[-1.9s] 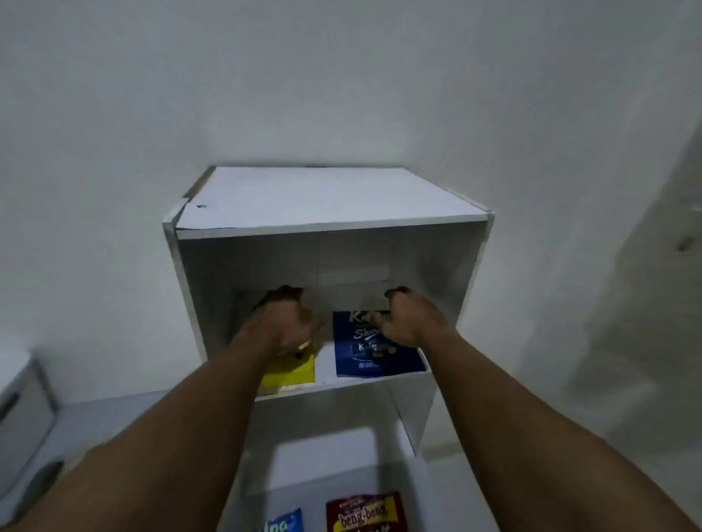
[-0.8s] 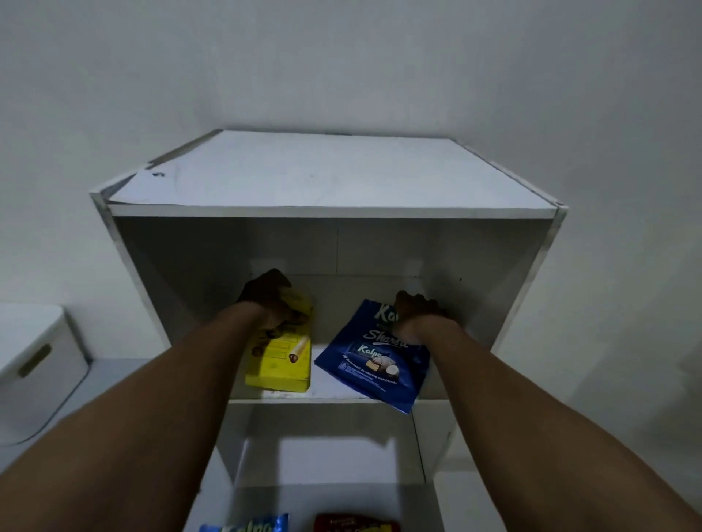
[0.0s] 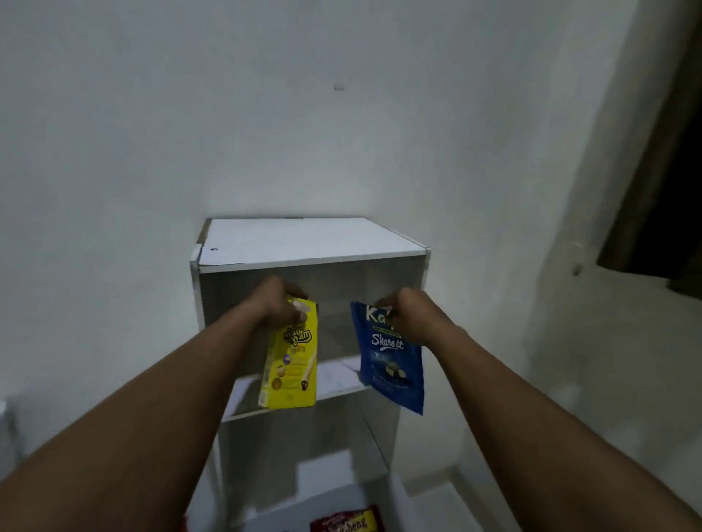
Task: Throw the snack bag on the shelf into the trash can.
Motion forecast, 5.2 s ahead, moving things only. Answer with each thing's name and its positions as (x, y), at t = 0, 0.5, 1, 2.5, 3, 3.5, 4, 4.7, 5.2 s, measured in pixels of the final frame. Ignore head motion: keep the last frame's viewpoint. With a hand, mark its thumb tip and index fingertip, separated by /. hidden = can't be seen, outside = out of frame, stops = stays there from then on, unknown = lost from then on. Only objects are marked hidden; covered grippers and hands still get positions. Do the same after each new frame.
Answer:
yellow snack pack: (291, 354) (434, 407) outside outside stops
blue Kalpa snack pouch: (389, 355) (576, 482) outside outside stops
red Beng-Beng snack pouch: (347, 522) (347, 522) (347, 522) (347, 522) (347, 522) (347, 522) (347, 522) outside outside
left hand: (301, 319)/(304, 298) (451, 374)/(458, 340) outside/(651, 516) outside outside/(378, 505) outside/(254, 512) outside outside outside
right hand: (391, 317)/(376, 307) (619, 419)/(581, 390) outside outside outside/(524, 502) (352, 508)/(366, 466) outside/(363, 504) outside/(361, 518) (365, 527)/(361, 522)

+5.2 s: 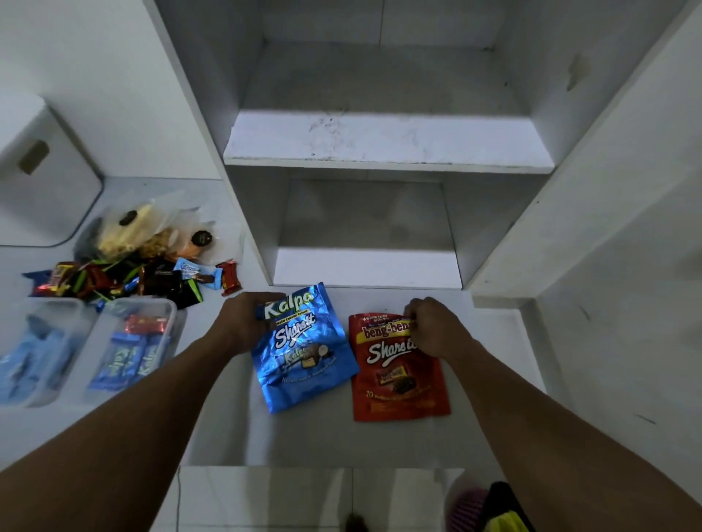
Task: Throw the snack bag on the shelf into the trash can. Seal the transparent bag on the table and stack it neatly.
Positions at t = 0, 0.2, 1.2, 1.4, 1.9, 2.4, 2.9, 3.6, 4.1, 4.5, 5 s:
blue Kalpa snack pouch: (302, 347) (302, 332) (640, 500) outside outside outside outside hidden hidden hidden hidden
red Beng-Beng snack pouch: (397, 366) (392, 356) outside outside outside hidden hidden hidden hidden hidden hidden
clear bag of dark snacks: (88, 238) (88, 238) (88, 238) (88, 238) (88, 238) (88, 238) (88, 238) (88, 238) (88, 238) (88, 238) (64, 216)
left hand: (273, 324)/(281, 298) (272, 309)/(284, 281) outside outside outside outside outside/(621, 516) outside outside (19, 191)/(23, 169) (100, 202)/(123, 182)
right hand: (409, 329)/(407, 322) (423, 318)/(402, 300) outside outside outside outside outside outside/(94, 344) (24, 198)/(96, 172) (79, 204)/(123, 192) (106, 223)/(125, 231)

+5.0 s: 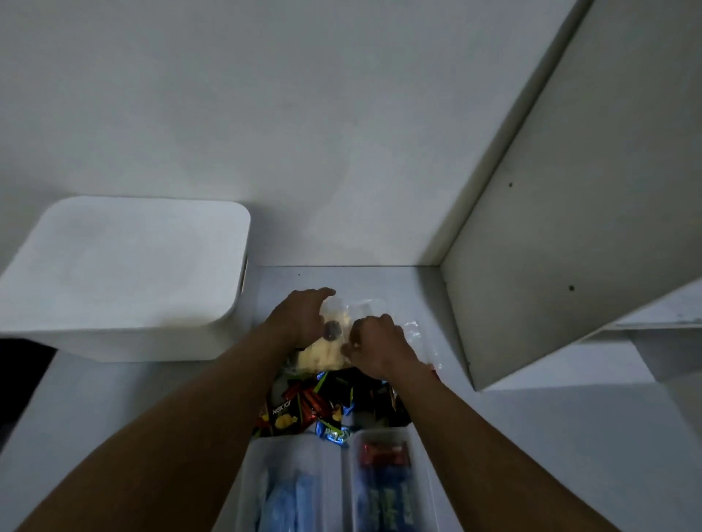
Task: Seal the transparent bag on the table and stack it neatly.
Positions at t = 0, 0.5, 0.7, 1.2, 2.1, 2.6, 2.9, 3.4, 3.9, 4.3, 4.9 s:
clear bag of dark snacks: (305, 341) (299, 328) (305, 312) (348, 203) (361, 81) (385, 70) (380, 69) (392, 95) (391, 93) (375, 88) (361, 91)
left hand: (322, 319)/(332, 291) (306, 291)/(307, 288) (295, 257)/(298, 256) (336, 64)/(338, 78) outside outside outside outside outside outside outside
right hand: (344, 346)/(356, 350) (353, 317)/(346, 320) (353, 265)/(353, 278) (393, 83)/(399, 102) outside outside outside outside outside outside outside

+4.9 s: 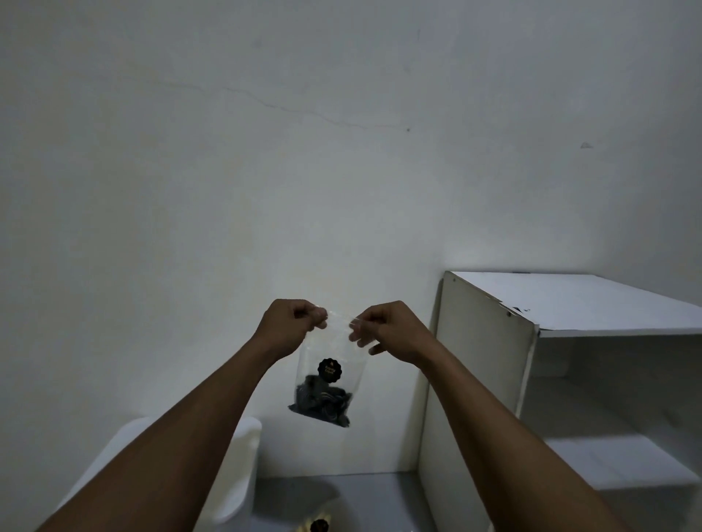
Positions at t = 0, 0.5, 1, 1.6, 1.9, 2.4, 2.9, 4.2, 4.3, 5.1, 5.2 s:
clear bag of dark snacks: (329, 370) (341, 377) (338, 377) (327, 381) (329, 381) (330, 414) (316, 441) (301, 473) stops
clear bag of yellow sticks: (318, 524) (318, 524) (318, 524) (318, 524) (318, 524) (318, 524) (318, 524) outside (319, 529) (313, 454) (310, 450)
left hand: (324, 310)/(326, 319) (330, 327)/(331, 332) (333, 332)/(335, 336) (331, 335)/(334, 340) (321, 337)/(323, 339) (314, 426)/(321, 421) (296, 451)/(300, 447) (321, 528)/(310, 510) (317, 525)/(311, 509) (313, 431)/(311, 432) (312, 406)/(314, 417)
right hand: (355, 323)/(354, 331) (352, 337)/(343, 343) (340, 326)/(343, 345) (351, 334)/(347, 346) (343, 353)/(340, 358) (349, 397)/(348, 394) (328, 437)/(330, 436) (358, 511)/(355, 488) (351, 502)/(349, 484) (348, 418)/(358, 398) (348, 411)/(354, 397)

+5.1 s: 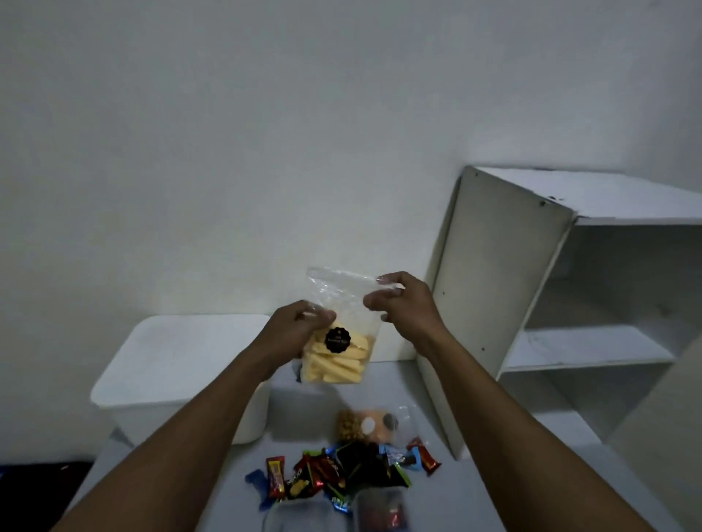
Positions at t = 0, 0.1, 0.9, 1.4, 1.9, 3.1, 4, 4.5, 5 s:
clear bag of yellow sticks: (340, 330) (340, 325) (360, 284) (343, 275) (354, 282) (327, 274) (332, 248) stops
left hand: (333, 314)/(330, 316) (333, 289)/(335, 300) (341, 203)/(344, 206) (340, 190)/(336, 196) (351, 200)/(350, 208) (320, 196)/(322, 204) (330, 183)/(335, 188) (344, 187)/(340, 191) (341, 186)/(338, 190)
right hand: (367, 303)/(376, 285) (370, 294)/(375, 282) (391, 213)/(386, 219) (383, 200)/(388, 203) (379, 205)/(377, 212) (341, 199)/(344, 210) (370, 193)/(370, 201) (377, 191)/(379, 196) (380, 191)/(379, 197)

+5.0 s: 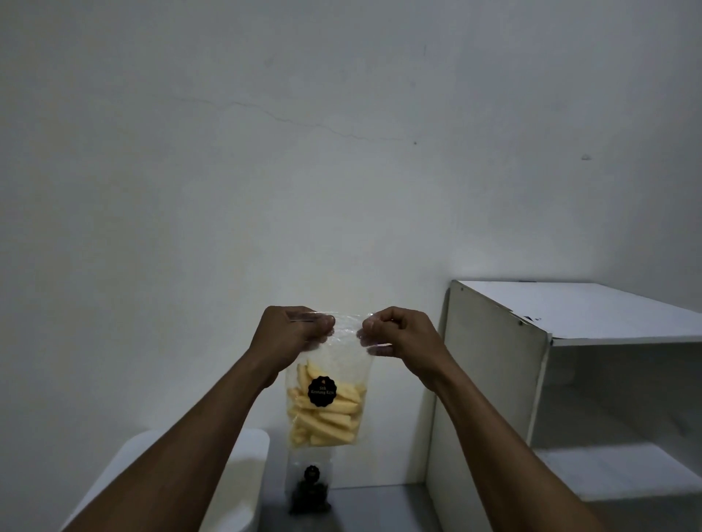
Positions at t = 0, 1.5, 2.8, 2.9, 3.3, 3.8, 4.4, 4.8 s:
clear bag of yellow sticks: (326, 382) (337, 398) (317, 384) (319, 386) (309, 389) (324, 422) (325, 475) (311, 489)
left hand: (333, 320)/(331, 323) (323, 327)/(325, 332) (328, 339)/(332, 343) (327, 338)/(332, 342) (310, 339)/(316, 340) (309, 418)/(309, 409) (308, 477)/(310, 472) (292, 492)/(289, 487)
right hand: (367, 324)/(366, 328) (349, 331)/(350, 340) (345, 346)/(341, 355) (344, 345)/(339, 356) (316, 365)/(324, 360) (350, 385)/(347, 372) (336, 475)/(344, 469) (322, 487)/(331, 478)

